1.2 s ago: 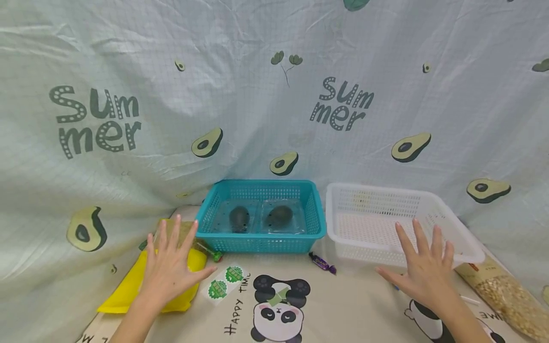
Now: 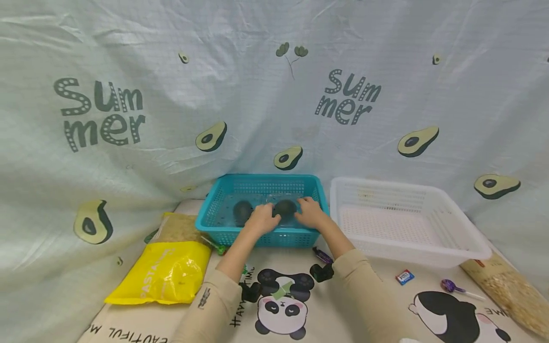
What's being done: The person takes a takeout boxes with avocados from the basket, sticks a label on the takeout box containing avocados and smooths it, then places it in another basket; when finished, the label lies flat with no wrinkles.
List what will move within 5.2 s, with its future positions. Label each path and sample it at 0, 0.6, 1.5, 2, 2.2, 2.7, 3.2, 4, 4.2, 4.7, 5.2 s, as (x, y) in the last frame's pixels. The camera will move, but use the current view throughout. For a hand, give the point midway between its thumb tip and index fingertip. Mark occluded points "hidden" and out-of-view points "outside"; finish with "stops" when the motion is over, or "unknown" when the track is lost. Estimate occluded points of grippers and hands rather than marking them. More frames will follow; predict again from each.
clear takeout box with avocado: (285, 210) (286, 209) (299, 212) (310, 276) (304, 280) stops
round green label: (240, 268) (240, 268) (240, 268) (240, 268) (240, 268) (240, 268) (240, 268) (241, 264) (257, 261) (284, 268) (295, 260)
round green label: (222, 283) (222, 283) (222, 283) (222, 283) (222, 283) (222, 283) (224, 284) (228, 286) (242, 283) (264, 281) (270, 266)
white label backing sheet: (232, 275) (232, 275) (232, 275) (232, 275) (232, 275) (232, 275) (232, 275) (235, 274) (249, 270) (273, 272) (281, 263)
left hand: (274, 210) (274, 212) (283, 218) (290, 288) (285, 291) (283, 288) (250, 265) (237, 263) (253, 260) (278, 264) (257, 261)
right hand: (292, 205) (291, 206) (316, 212) (326, 277) (320, 281) (319, 280) (327, 271) (327, 268) (314, 266) (289, 265) (300, 259)

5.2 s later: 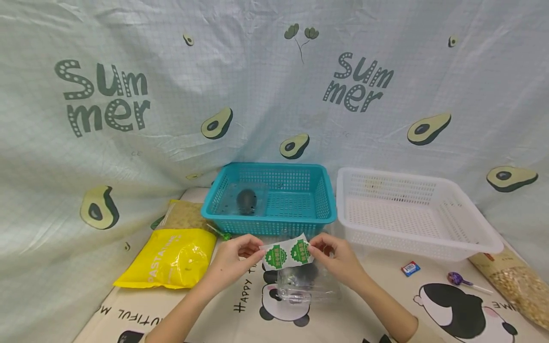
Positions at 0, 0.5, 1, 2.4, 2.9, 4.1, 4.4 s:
round green label: (301, 252) (308, 246) (316, 246) (307, 253) stops
round green label: (275, 256) (260, 251) (231, 265) stops
white label backing sheet: (287, 253) (273, 248) (239, 260) stops
left hand: (262, 250) (246, 246) (217, 261) (297, 250) (299, 251) (285, 278) (288, 280)
right hand: (306, 250) (312, 245) (320, 245) (312, 252) (312, 251) (325, 267) (325, 274)

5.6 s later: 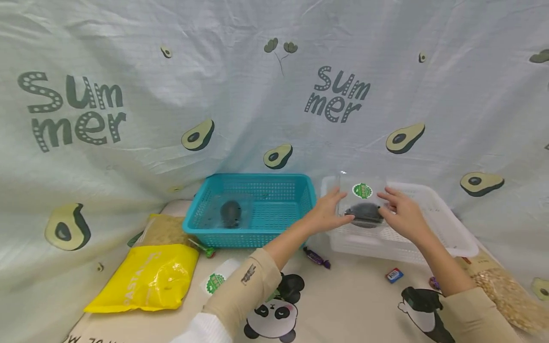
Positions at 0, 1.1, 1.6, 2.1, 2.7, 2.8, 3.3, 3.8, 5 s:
clear takeout box with avocado: (365, 203) (356, 224) stops
clear takeout box with avocado: (230, 212) (230, 212) (228, 213) (230, 213) (247, 199) (253, 201) (288, 272) (288, 281) (286, 283)
round green label: (362, 191) (352, 215) stops
round green label: (214, 283) (214, 283) (214, 283) (214, 283) (214, 283) (214, 283) (214, 283) (214, 283) (234, 268)
white label backing sheet: (221, 276) (221, 276) (221, 276) (221, 276) (221, 276) (221, 276) (221, 276) (221, 276) (241, 262)
left hand: (345, 205) (274, 214) (215, 210) (220, 213) (235, 199) (241, 202) (272, 287) (269, 293) (237, 268)
right hand: (375, 202) (298, 209) (240, 212) (239, 212) (258, 193) (266, 195) (309, 270) (306, 283) (308, 266)

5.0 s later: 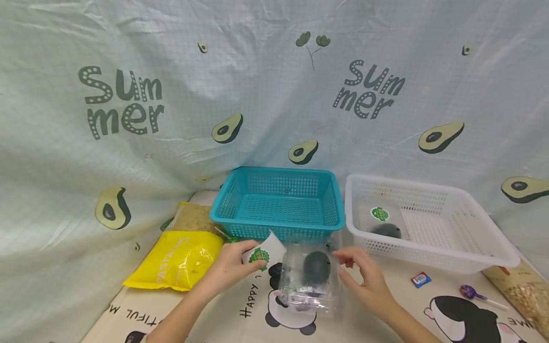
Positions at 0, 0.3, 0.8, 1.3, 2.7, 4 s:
round green label: (259, 258) (294, 261) (302, 261) (302, 261) (319, 260) (311, 259)
white label backing sheet: (266, 252) (296, 254) (300, 253) (299, 252) (237, 259) (237, 259)
left hand: (263, 259) (295, 262) (296, 258) (285, 255) (216, 256) (300, 253)
right hand: (332, 261) (306, 257) (308, 259) (308, 258) (326, 258) (317, 258)

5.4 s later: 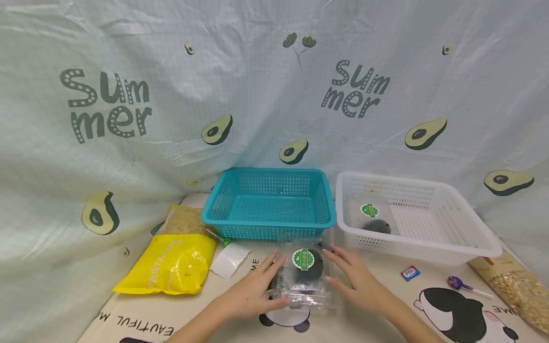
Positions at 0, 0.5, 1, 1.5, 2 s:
clear takeout box with avocado: (305, 273) (309, 281) (362, 256) (416, 226) (423, 211)
round green label: (304, 259) (310, 267) (358, 242) (415, 213) (422, 199)
left hand: (285, 276) (292, 288) (334, 269) (390, 233) (409, 216)
right hand: (320, 265) (329, 278) (384, 254) (440, 225) (446, 204)

